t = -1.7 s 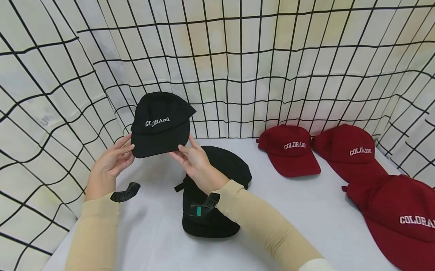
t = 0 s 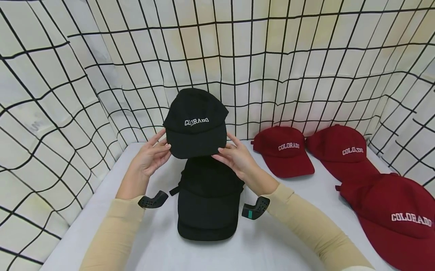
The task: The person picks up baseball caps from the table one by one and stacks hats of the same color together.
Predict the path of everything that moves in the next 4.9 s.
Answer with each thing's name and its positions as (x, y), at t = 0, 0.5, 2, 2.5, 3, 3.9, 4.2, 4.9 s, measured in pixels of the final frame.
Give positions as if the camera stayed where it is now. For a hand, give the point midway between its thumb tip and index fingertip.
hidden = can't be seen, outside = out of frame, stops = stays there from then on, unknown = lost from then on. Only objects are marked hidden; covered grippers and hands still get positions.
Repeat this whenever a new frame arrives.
black Colorado baseball cap: (196, 123) (204, 127) (209, 146) (207, 150) (209, 154) (212, 166) (210, 172) (210, 171)
left hand: (160, 137) (168, 140) (173, 156) (172, 160) (173, 162) (173, 172) (173, 176) (177, 171)
right hand: (215, 140) (225, 143) (230, 160) (229, 164) (230, 169) (227, 189) (223, 196) (226, 192)

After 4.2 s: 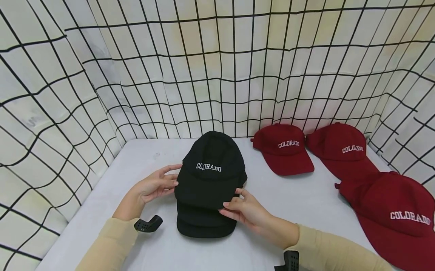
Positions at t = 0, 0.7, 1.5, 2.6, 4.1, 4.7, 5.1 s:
black Colorado baseball cap: (210, 169) (210, 169) (209, 178) stops
left hand: (172, 173) (177, 169) (173, 181) (171, 188) (212, 148) (250, 144) (259, 145)
right hand: (223, 194) (226, 189) (226, 198) (226, 197) (263, 169) (289, 148) (295, 146)

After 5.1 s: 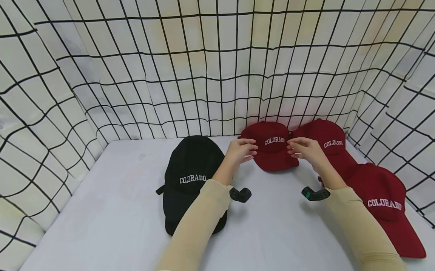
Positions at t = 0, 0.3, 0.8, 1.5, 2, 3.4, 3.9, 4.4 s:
red Colorado baseball cap: (270, 145) (270, 145) (270, 145) (270, 145) (271, 144) (276, 148) (278, 150) (278, 155)
left hand: (246, 143) (246, 147) (242, 152) (243, 153) (243, 155) (247, 157) (249, 159) (248, 163)
right hand: (280, 142) (282, 143) (284, 146) (282, 146) (283, 146) (288, 148) (291, 150) (291, 154)

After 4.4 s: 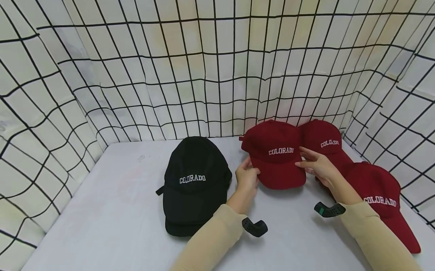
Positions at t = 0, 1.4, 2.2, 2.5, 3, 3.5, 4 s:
red Colorado baseball cap: (275, 154) (272, 172) (272, 178) (271, 180) (270, 183) (270, 186) (269, 186)
left hand: (247, 163) (241, 180) (240, 184) (241, 185) (238, 187) (236, 191) (236, 192)
right hand: (289, 154) (287, 169) (285, 177) (285, 179) (284, 181) stops

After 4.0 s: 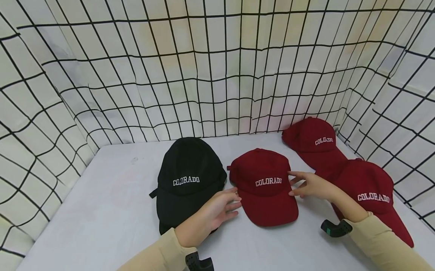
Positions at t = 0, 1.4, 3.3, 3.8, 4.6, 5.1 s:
left hand: (231, 193) (282, 181) (319, 194) (322, 194) (321, 194) (320, 188)
right hand: (279, 183) (334, 158) unknown

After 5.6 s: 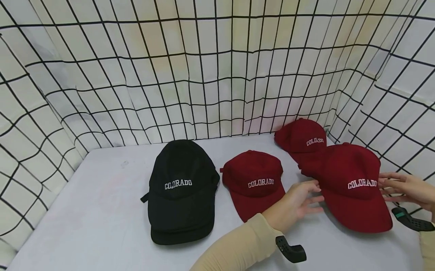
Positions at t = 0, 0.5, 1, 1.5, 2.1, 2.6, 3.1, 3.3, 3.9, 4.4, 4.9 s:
red Colorado baseball cap: (351, 186) (343, 175) (337, 164) (325, 154) (310, 146) (299, 142) (288, 141) (283, 141) (268, 144) (262, 147) (256, 150)
left hand: (311, 185) (302, 176) (295, 167) (283, 159) (271, 153) (261, 150) (251, 151) (247, 151) (233, 153) (227, 156) (221, 160)
right hand: (369, 176) (362, 167) (354, 160) (345, 153) (331, 144) unknown

